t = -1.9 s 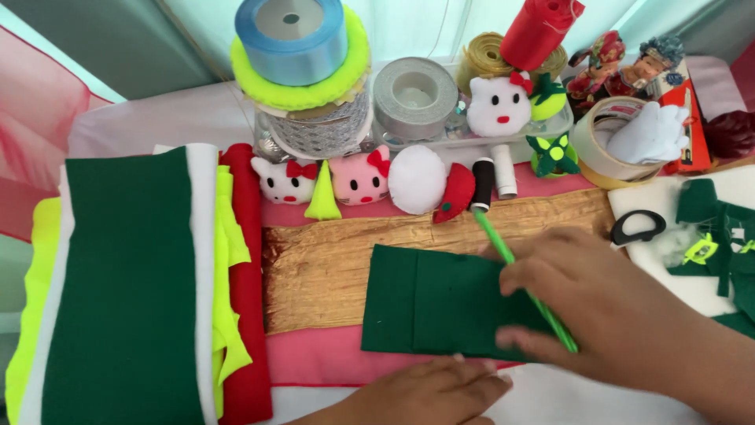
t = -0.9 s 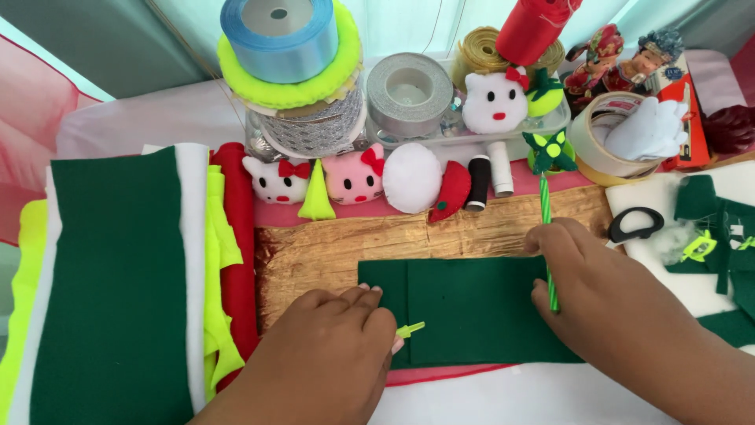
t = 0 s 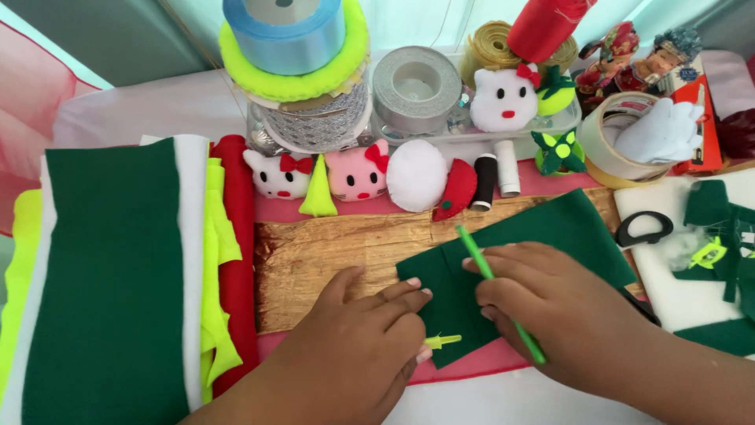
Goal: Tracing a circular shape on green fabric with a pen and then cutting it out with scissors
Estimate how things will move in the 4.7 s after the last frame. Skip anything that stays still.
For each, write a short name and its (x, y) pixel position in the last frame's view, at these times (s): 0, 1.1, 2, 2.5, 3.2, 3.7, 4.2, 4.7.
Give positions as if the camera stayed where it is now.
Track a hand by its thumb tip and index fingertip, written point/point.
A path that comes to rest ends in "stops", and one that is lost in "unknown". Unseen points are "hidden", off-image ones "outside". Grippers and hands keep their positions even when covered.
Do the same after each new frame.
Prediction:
green striped pen: (501, 295) (522, 283) (498, 293) (490, 281) (500, 312) (522, 275) (516, 283) (510, 298)
yellow-green pen cap: (440, 341) (420, 335) (418, 332) (418, 333) (418, 334) (446, 341) (426, 312) (421, 321)
left hand: (419, 355)/(412, 344) (399, 348)/(402, 328) (401, 344)/(404, 322) (401, 344)/(404, 320) (401, 347)/(402, 325) (428, 352)/(417, 341) (414, 327)/(397, 321) (405, 336)/(399, 313)
right hand: (489, 317)/(481, 303) (508, 290)/(493, 287) (483, 325)/(478, 310) (491, 323)/(483, 311) (506, 341)/(484, 334) (540, 299)/(481, 279) (520, 285)/(482, 284) (498, 297)/(489, 292)

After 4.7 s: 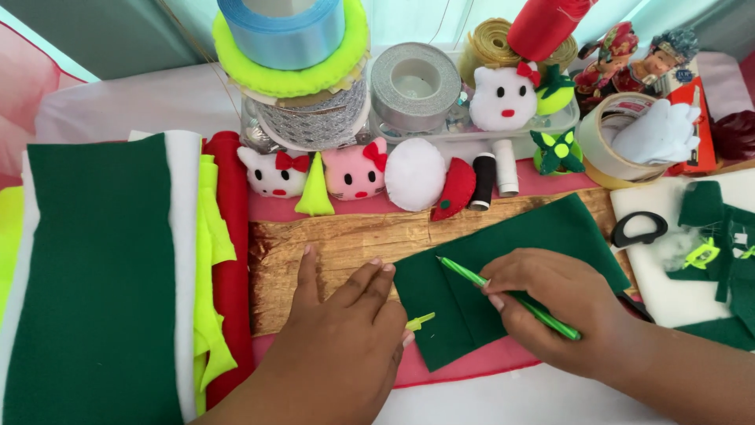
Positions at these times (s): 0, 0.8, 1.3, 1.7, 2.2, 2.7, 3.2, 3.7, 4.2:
green striped pen: (508, 297) (501, 298) (500, 298) (498, 301) (494, 309) (495, 309) (490, 310) (486, 310) (483, 315)
left hand: (402, 336)/(395, 313) (398, 337)/(394, 314) (398, 338)/(393, 317) (410, 329)/(397, 325) (402, 335)/(392, 329) (409, 336)/(395, 333) stops
right hand: (496, 297)/(487, 291) (492, 297)/(484, 294) (490, 296)/(481, 296) (487, 301)/(481, 301) (484, 313)/(478, 312) (485, 316)/(476, 310) (481, 315)/(474, 312) (478, 317)/(470, 314) (473, 322)/(466, 319)

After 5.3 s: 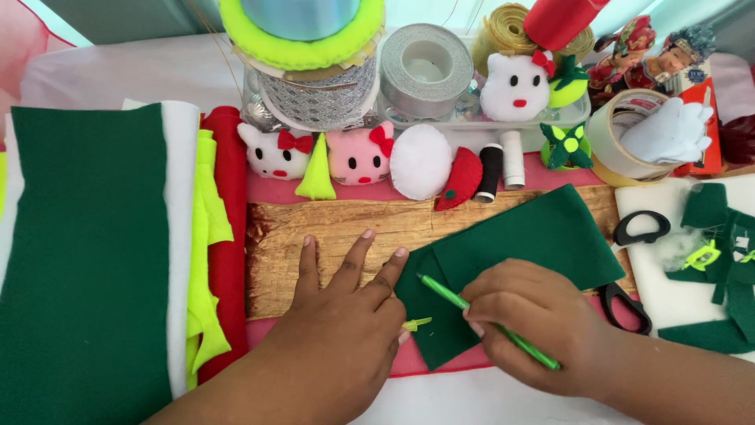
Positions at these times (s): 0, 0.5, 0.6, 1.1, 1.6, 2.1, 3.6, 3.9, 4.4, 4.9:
green striped pen: (488, 321) (490, 313) (489, 314) (499, 280) (494, 290) (493, 292) (496, 295) (495, 291) (501, 296) (506, 295)
yellow-green pen cap: (414, 323) (415, 324) (415, 325) (418, 323) (417, 343) stops
left hand: (396, 333)/(389, 323) (397, 333)/(390, 324) (398, 334)/(391, 325) (398, 331)/(388, 324) (398, 352)/(393, 329) (398, 351)/(392, 330) (396, 353)/(388, 333) stops
right hand: (474, 326)/(470, 319) (480, 316)/(471, 314) (480, 315)/(471, 316) (487, 284)/(475, 281) (483, 284)/(475, 291) (479, 285)/(469, 296) (476, 284)/(472, 302) (476, 282)/(467, 299) (477, 285)/(476, 305) (480, 280)/(487, 303)

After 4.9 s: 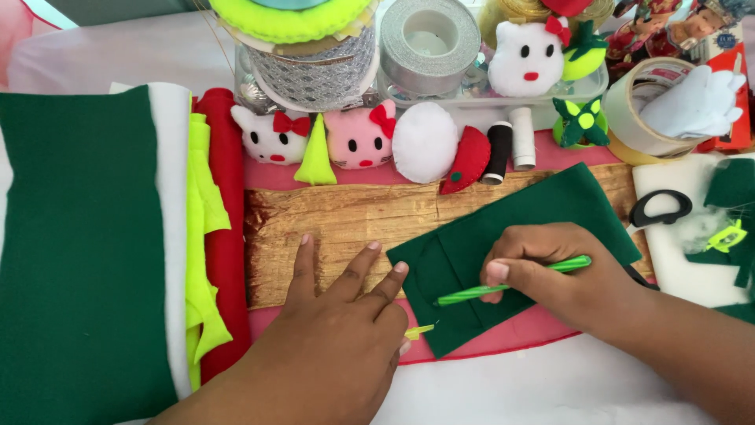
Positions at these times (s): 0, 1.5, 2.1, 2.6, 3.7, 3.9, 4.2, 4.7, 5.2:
small dark green felt rectangle: (514, 257) (515, 253) (512, 253) (505, 287) (498, 313) (497, 302) (491, 325) (483, 316) (481, 313)
green striped pen: (513, 282) (538, 251) (527, 219) (543, 230) (562, 246) (571, 244) (584, 281) (511, 276) (484, 269)
yellow-green pen cap: (416, 332) (433, 328) (468, 424) (422, 316) (408, 225) (377, 190) (455, 281) (480, 407) (471, 397)
left hand: (395, 343)/(388, 325) (404, 338)/(399, 322) outside/(425, 400) (386, 334)/(383, 329) (387, 240)/(396, 256) (359, 204)/(382, 217) (422, 301)/(410, 305) (466, 381)/(442, 386) (458, 372)/(439, 372)
right hand: (487, 266)/(494, 291) (582, 238)/(521, 272) (522, 285)/(514, 222) (521, 298)/(529, 230) (545, 301)/(532, 240) (540, 310)/(542, 236) (534, 321)/(552, 265) (506, 291)/(490, 265) (485, 269)/(475, 265)

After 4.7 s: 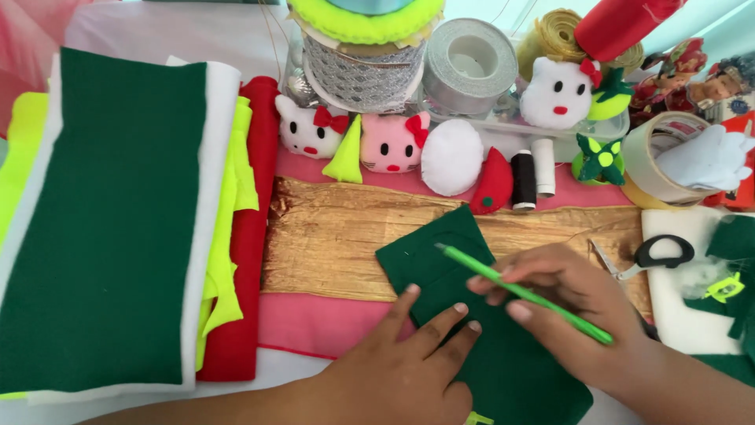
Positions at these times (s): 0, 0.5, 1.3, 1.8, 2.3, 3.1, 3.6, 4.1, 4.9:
green striped pen: (525, 293) (497, 283) (493, 283) (487, 291) (484, 292) (487, 301) (617, 233) (497, 288) (489, 283)
left hand: (467, 392)/(441, 395) (459, 382)/(438, 382) (458, 378)/(436, 385) (456, 382)/(434, 383) (456, 383)/(435, 383) (456, 378)/(434, 384) (462, 393)/(433, 390) stops
right hand: (518, 306)/(505, 280) (497, 284)/(488, 279) (495, 286)/(488, 277) (488, 295)/(481, 288) (483, 296)/(479, 289) (485, 302)/(482, 301) (618, 251)/(596, 222) (494, 295)/(488, 287) (485, 290)/(478, 283)

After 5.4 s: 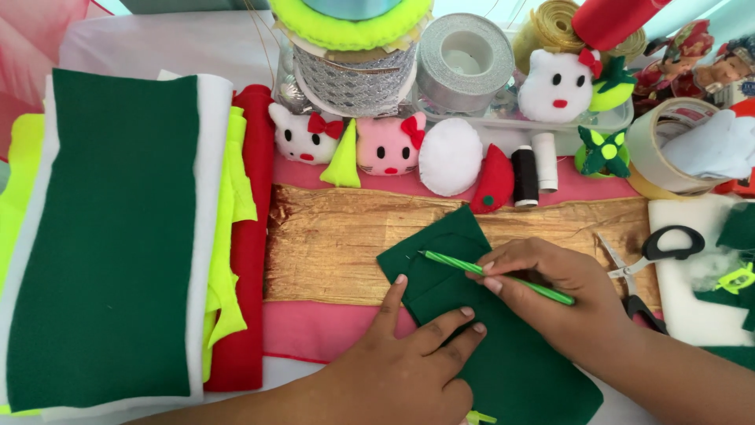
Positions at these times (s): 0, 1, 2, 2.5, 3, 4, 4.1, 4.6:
green striped pen: (497, 276) (508, 275) (493, 287) (513, 280) (521, 279) (500, 283) (503, 283) (516, 280)
right hand: (491, 285)/(487, 275) (501, 280)/(495, 271) (494, 292)/(483, 290) (507, 281)/(500, 274) (515, 276)/(508, 273) (496, 289)/(491, 283) (499, 288)/(492, 279) (509, 283)/(502, 274)

